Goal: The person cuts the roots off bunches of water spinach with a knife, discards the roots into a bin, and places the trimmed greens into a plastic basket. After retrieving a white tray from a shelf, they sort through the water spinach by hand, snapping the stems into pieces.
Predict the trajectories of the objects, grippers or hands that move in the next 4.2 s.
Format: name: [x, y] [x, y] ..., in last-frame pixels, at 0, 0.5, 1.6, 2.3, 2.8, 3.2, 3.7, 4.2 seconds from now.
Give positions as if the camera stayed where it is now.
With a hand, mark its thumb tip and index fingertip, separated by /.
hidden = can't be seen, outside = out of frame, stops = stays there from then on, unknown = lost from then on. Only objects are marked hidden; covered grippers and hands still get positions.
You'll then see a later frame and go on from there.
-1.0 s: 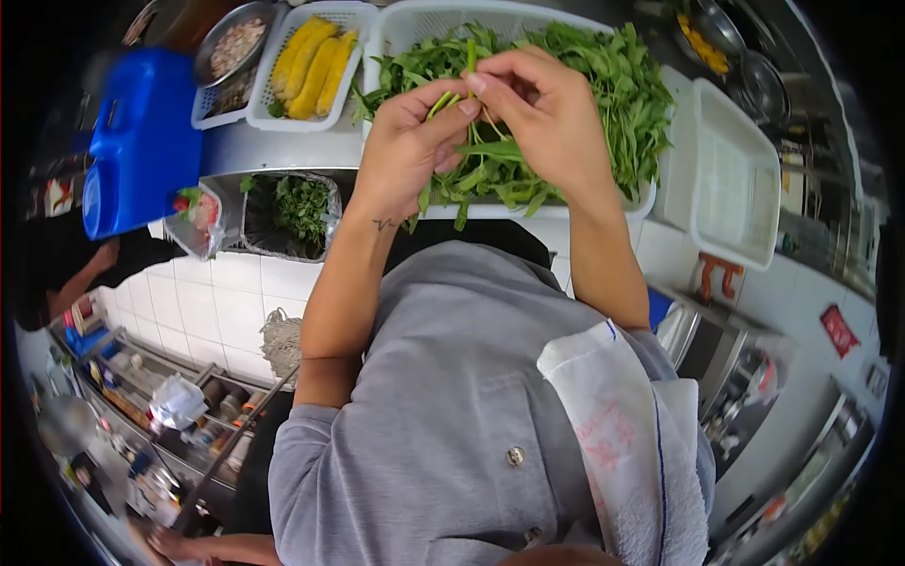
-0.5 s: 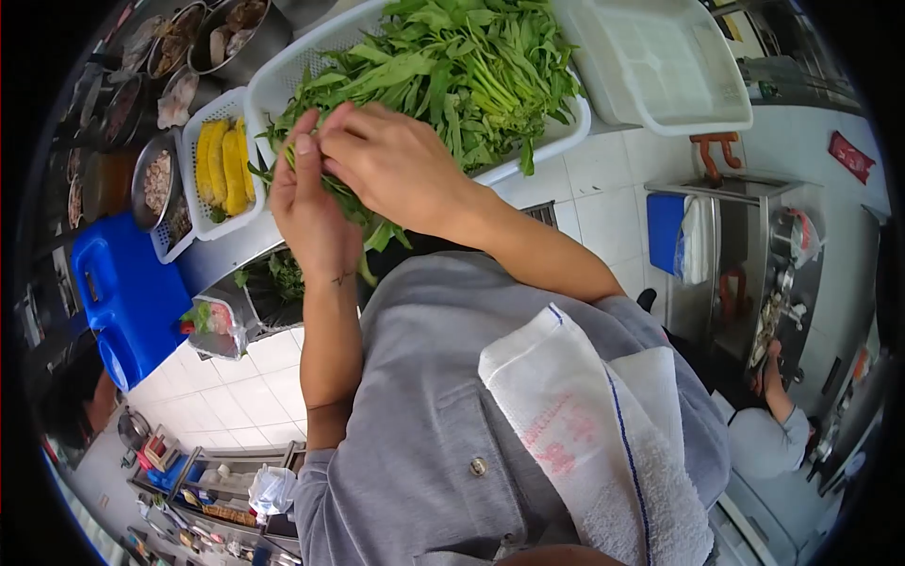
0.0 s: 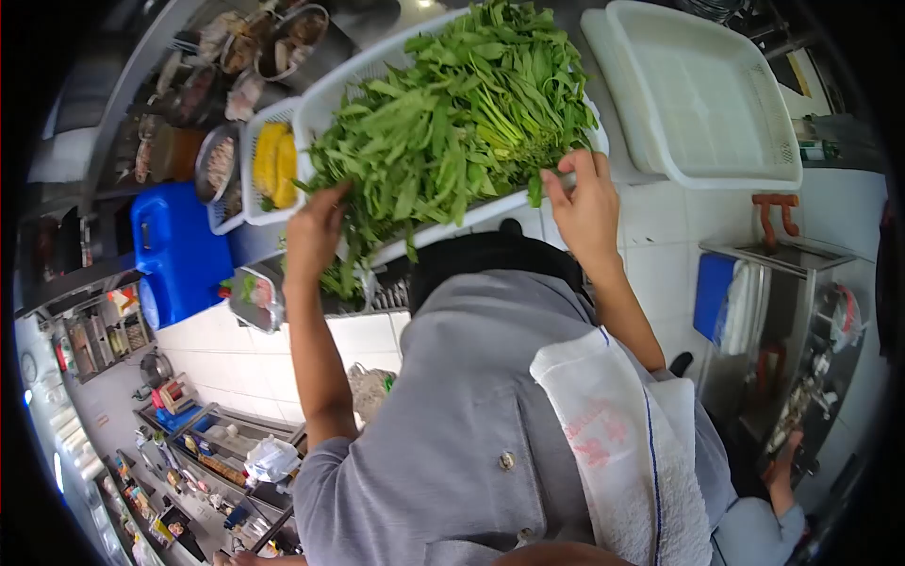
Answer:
large white basket of water spinach: [450, 134] [432, 126] [426, 127] [426, 127] [462, 124] [450, 98] stops
handful of water spinach stems: [344, 241] [406, 264] [349, 108] [377, 169] [402, 184] hidden hidden hidden
left hand: [342, 207]/[345, 182] [433, 262]/[416, 211] [358, 110]/[355, 78] [391, 180]/[373, 147] [423, 168]/[415, 131] [406, 176]/[398, 145] [429, 170]/[406, 136] [396, 150]/[380, 122]
right hand: [544, 169]/[564, 168] [537, 33]/[533, 26] [484, 193]/[487, 148] [452, 169]/[451, 132] [553, 101]/[550, 85] [521, 160]/[528, 121] [448, 148]/[454, 112] [446, 160]/[454, 103]

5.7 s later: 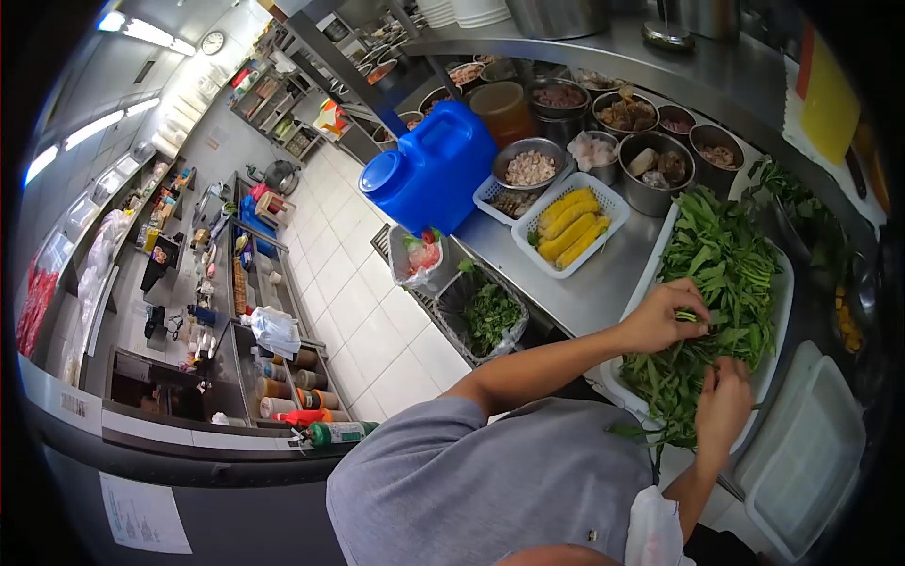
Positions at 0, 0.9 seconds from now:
left hand: [704, 334]/[706, 322] [695, 315]/[693, 307]
right hand: [712, 376]/[720, 364] [744, 361]/[751, 353]

